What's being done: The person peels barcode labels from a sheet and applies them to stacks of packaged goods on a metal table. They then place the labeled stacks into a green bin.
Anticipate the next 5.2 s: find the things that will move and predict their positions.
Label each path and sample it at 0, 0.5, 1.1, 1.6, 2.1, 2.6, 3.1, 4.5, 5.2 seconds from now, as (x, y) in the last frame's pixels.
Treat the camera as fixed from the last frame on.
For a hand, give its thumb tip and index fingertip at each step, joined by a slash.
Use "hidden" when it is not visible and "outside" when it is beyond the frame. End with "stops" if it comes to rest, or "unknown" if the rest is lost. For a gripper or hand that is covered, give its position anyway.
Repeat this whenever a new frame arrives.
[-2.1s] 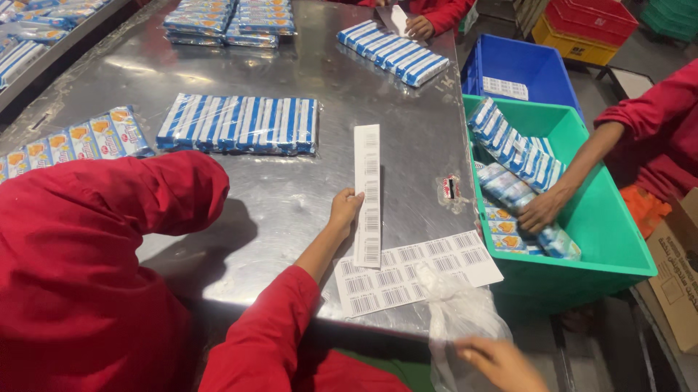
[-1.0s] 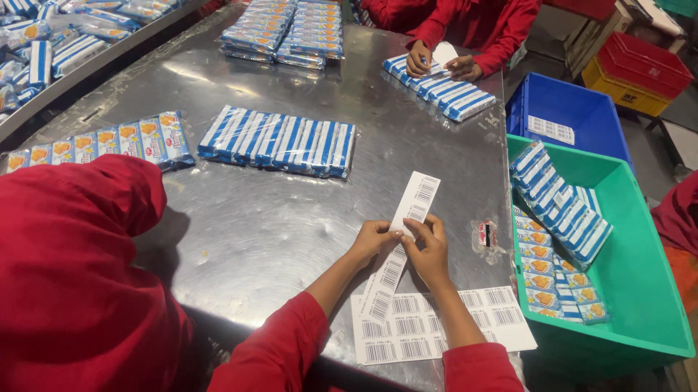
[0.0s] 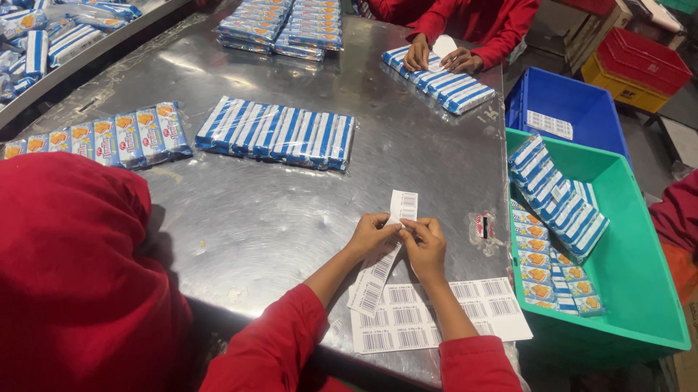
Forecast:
narrow barcode label strip: (387, 250) (421, 228) (415, 191) (418, 237) (470, 207) (411, 238) (406, 252) (388, 247) (398, 263)
left hand: (398, 225)/(403, 226) (405, 235)/(409, 229) (381, 213)/(381, 207) (384, 233)/(385, 228) (383, 208)/(382, 203) (402, 235)/(407, 230) (404, 236)/(402, 240) (397, 228)/(399, 231) (403, 237)/(404, 238)
right hand: (401, 231)/(401, 219) (434, 224)/(439, 214) (485, 221)/(523, 215) (462, 240)/(451, 230) (445, 229)/(451, 218) (417, 230)/(415, 223) (421, 231)/(432, 214) (398, 236)/(400, 225) (439, 224)/(442, 221)

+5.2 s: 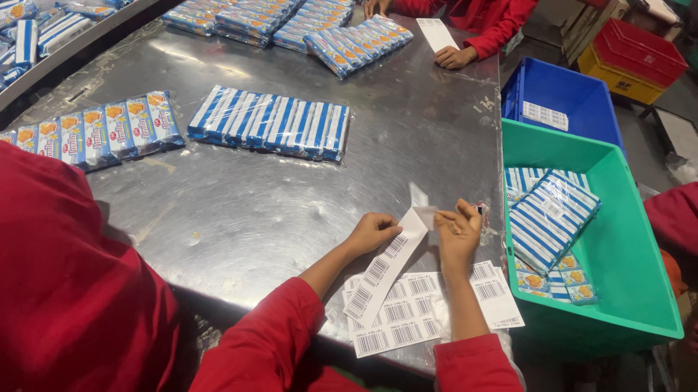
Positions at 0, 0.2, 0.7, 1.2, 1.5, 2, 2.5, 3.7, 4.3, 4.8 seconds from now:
narrow barcode label strip: (395, 255) (398, 253) (392, 268) stops
single barcode label: (428, 216) (446, 214) (469, 208) (403, 219) (397, 216) (408, 230) stops
left hand: (400, 230)/(400, 231) (402, 232)/(403, 234) (402, 234)/(398, 230) (397, 211)/(401, 221) (393, 209)/(399, 213) (404, 221)/(408, 227) stops
right hand: (435, 217)/(438, 213) (460, 214)/(464, 210) (479, 212)/(476, 214) (399, 230)/(413, 212) (392, 236)/(423, 200) (421, 220)/(418, 224) stops

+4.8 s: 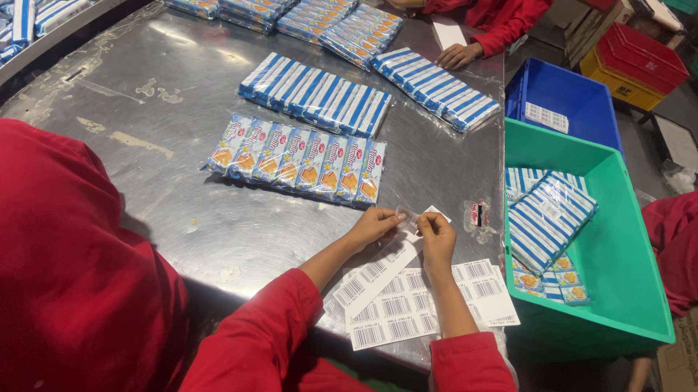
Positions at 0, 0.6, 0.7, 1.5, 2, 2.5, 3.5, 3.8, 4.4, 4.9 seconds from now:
single barcode label: (407, 222) (396, 234) (396, 235) (397, 235) (389, 226) (382, 225) (370, 228) (374, 223) (429, 212) (431, 215)
left hand: (402, 217)/(405, 223) (401, 218)/(401, 223) (401, 218)/(400, 224) (401, 217)/(401, 223) (393, 211)/(393, 216) (383, 211)/(383, 216) (375, 207)/(379, 217) (376, 212)/(382, 207) (392, 257)/(391, 216) (391, 253)/(387, 224)
right hand: (421, 217)/(418, 220) (413, 221)/(407, 224) (413, 221)/(407, 223) (409, 221)/(408, 222) (402, 219)/(400, 215) (401, 220)/(409, 208) (380, 225)/(378, 219) (383, 224)/(381, 216) (447, 217)/(447, 211) (449, 219)/(449, 214)

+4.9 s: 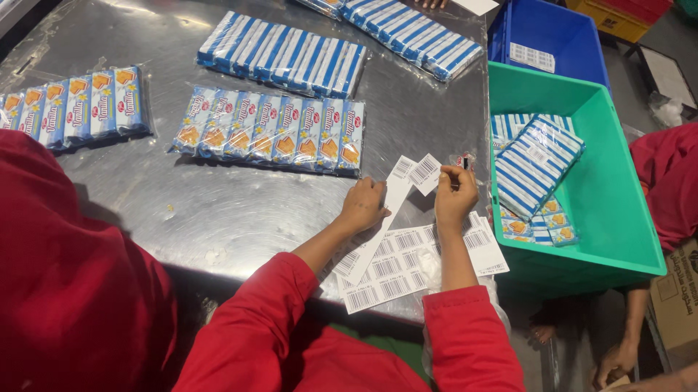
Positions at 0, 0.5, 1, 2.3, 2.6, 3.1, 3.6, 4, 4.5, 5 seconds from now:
narrow barcode label strip: (378, 221) (384, 228) (388, 227) (390, 226) (390, 227) (401, 224) (404, 225) (397, 227) (397, 220) (446, 206)
single barcode label: (425, 173) (411, 178) (399, 184) (401, 190) (401, 191) hidden hidden hidden hidden hidden
left hand: (389, 215)/(383, 186) (388, 206)/(382, 181) (380, 181)/(384, 169) (392, 195)/(393, 171) (393, 198)/(398, 176) (396, 200)/(396, 182) (400, 204)/(393, 181) (395, 214)/(394, 181) (396, 207)/(393, 177) (406, 232)/(404, 200)
right hand: (443, 175)/(443, 170) (427, 177)/(426, 171) (410, 178)/(407, 173) (413, 182)/(410, 176) (411, 182)/(408, 177) (413, 185)/(421, 172) (414, 190)/(426, 175) (417, 191)/(424, 174) (416, 185)/(428, 170) (465, 188)/(499, 160)

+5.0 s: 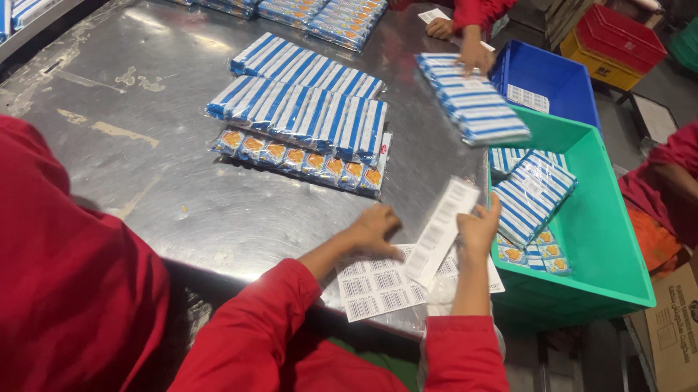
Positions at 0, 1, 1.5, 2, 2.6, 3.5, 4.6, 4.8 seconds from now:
narrow barcode label strip: (442, 232) (444, 228) (430, 229) (447, 190) (460, 219) hidden hidden hidden
wide barcode label sheet: (418, 278) (416, 296) (412, 287) (413, 284) (411, 265) (401, 264) (458, 205) (440, 227)
left hand: (399, 258)/(399, 225) (410, 278)/(418, 257) (411, 277)/(409, 245) (430, 284)/(436, 264) (408, 240)/(408, 235) (406, 227)/(403, 226) (395, 227)/(395, 226) (379, 225)/(380, 223)
right hand: (459, 218)/(493, 193) (418, 218)/(413, 212) (415, 215)/(413, 209) (432, 183)/(425, 177) (449, 188)/(442, 175) (444, 209)/(443, 202) (473, 207)/(490, 196) (505, 212)/(510, 203)

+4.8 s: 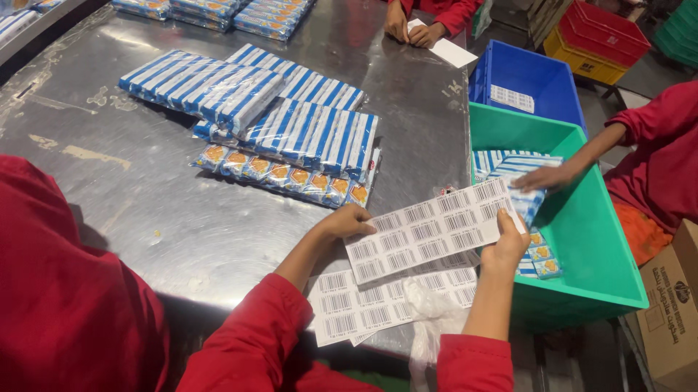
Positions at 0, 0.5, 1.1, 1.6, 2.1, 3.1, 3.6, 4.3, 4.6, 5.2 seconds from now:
wide barcode label sheet: (434, 230) (425, 227) (435, 162) (402, 179) (411, 161) (424, 204) (401, 201) (402, 212) (403, 214) (412, 226)
left hand: (373, 230)/(375, 228) (368, 218)/(370, 217) (383, 196)/(388, 203) (373, 191)/(380, 190) (384, 203)/(388, 198) (389, 221)/(393, 212) (391, 218)/(396, 215) (396, 218)/(398, 224) (400, 227)/(396, 234) (395, 236)/(396, 237)
right hand: (499, 211)/(503, 202) (494, 227)/(501, 207) (417, 225)/(433, 196) (379, 271)/(361, 256) (427, 226)/(429, 215) (385, 236)/(405, 200) (391, 229)/(399, 210) (397, 225)/(400, 218) (406, 225)/(407, 224) (417, 220)/(415, 219)

